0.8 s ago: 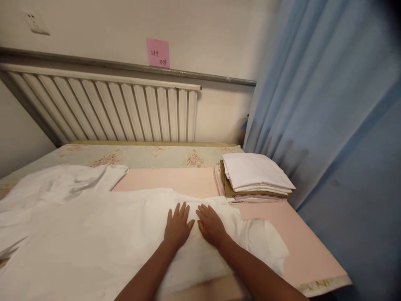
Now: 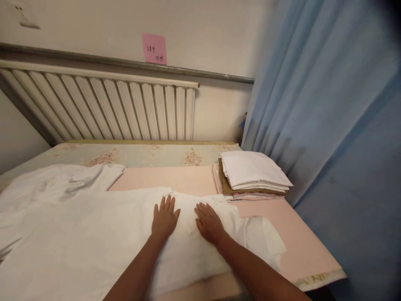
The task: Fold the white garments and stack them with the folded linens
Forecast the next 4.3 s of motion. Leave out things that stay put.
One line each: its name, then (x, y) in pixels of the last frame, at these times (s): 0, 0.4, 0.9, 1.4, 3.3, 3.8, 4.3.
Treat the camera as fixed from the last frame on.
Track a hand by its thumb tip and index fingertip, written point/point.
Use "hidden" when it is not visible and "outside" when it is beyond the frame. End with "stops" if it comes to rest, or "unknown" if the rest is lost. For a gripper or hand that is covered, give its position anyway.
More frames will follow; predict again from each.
white garment: (139, 236) (139, 236) (139, 236) (139, 236) (135, 247) (137, 247) (134, 251)
left hand: (178, 210)/(174, 198) (163, 232)/(161, 219) (165, 256)/(164, 238) (165, 256)/(164, 238) (192, 250)/(193, 232) (196, 238)/(190, 222) (192, 256)/(186, 236)
right hand: (199, 219)/(194, 209) (199, 219)/(194, 210) (202, 272)/(193, 255) (255, 282)/(250, 273) (253, 258)/(252, 249) (250, 252)/(248, 247) (247, 254)/(246, 243)

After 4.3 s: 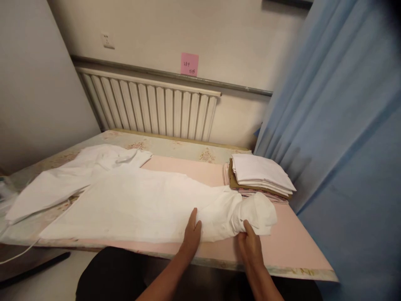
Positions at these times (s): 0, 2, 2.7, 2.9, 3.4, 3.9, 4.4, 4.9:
white garment: (160, 206) (139, 203) (137, 205) (139, 204) (137, 206) stops
left hand: (198, 223)/(195, 210) (136, 220)/(132, 217) (129, 230)/(129, 222) (125, 227)/(126, 221) (127, 225)/(128, 211) unknown
right hand: (242, 226)/(243, 221) (174, 258)/(178, 238) (178, 261)/(180, 241) stops

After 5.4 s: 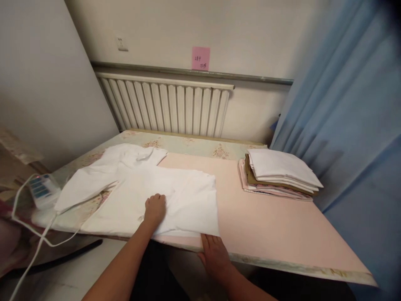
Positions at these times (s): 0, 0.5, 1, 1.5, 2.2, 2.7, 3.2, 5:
white garment: (160, 192) (159, 186) (158, 186) (155, 199) (155, 199) (155, 198) (196, 197) (201, 201)
left hand: (164, 201)/(165, 200) (162, 196)/(164, 197) (162, 197)/(166, 197) (182, 207)/(186, 199) (190, 217)/(192, 206) (190, 217)/(192, 206) (230, 223)/(229, 211) (217, 225)/(217, 214)
right hand: (200, 253)/(200, 233) (200, 254)/(201, 233) (200, 254)/(201, 233) (200, 253)/(201, 233) (223, 212)/(220, 207) (208, 186)/(209, 189) (243, 187)/(244, 187) unknown

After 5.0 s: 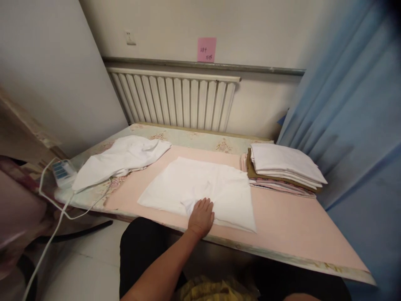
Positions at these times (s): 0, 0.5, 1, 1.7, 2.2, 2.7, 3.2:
left hand: (212, 213)/(214, 203) (212, 213)/(214, 203) (182, 203)/(186, 195) (178, 202)/(184, 196) (179, 202)/(184, 199) (184, 200)/(186, 196) (183, 199)/(185, 195)

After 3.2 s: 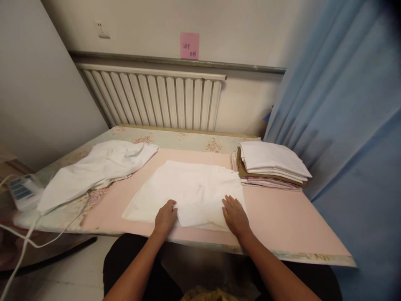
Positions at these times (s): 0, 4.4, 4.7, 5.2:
left hand: (174, 208)/(176, 203) (134, 200)/(125, 199) (172, 203)/(168, 199) (185, 211)/(182, 196)
right hand: (225, 208)/(222, 200) (227, 241)/(229, 224) stops

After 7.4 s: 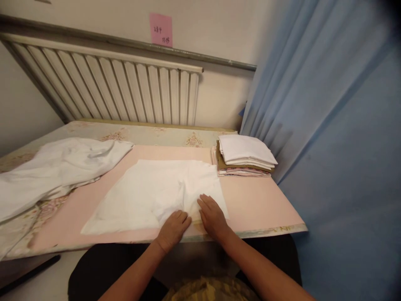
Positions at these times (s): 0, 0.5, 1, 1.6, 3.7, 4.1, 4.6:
white garment: (162, 192) (162, 192) (162, 192) (162, 192) (166, 195) (168, 194) (191, 192)
left hand: (188, 223)/(189, 222) (177, 222)/(177, 222) (171, 225)/(172, 226) (179, 221)/(182, 218) (98, 220)/(94, 221) (108, 203)/(108, 200) (205, 218)/(211, 206)
right hand: (203, 212)/(196, 202) (190, 210)/(188, 199) (191, 209)/(189, 199) (179, 220)/(176, 205) (164, 238)/(159, 224) (164, 237)/(159, 224) (168, 234)/(165, 228)

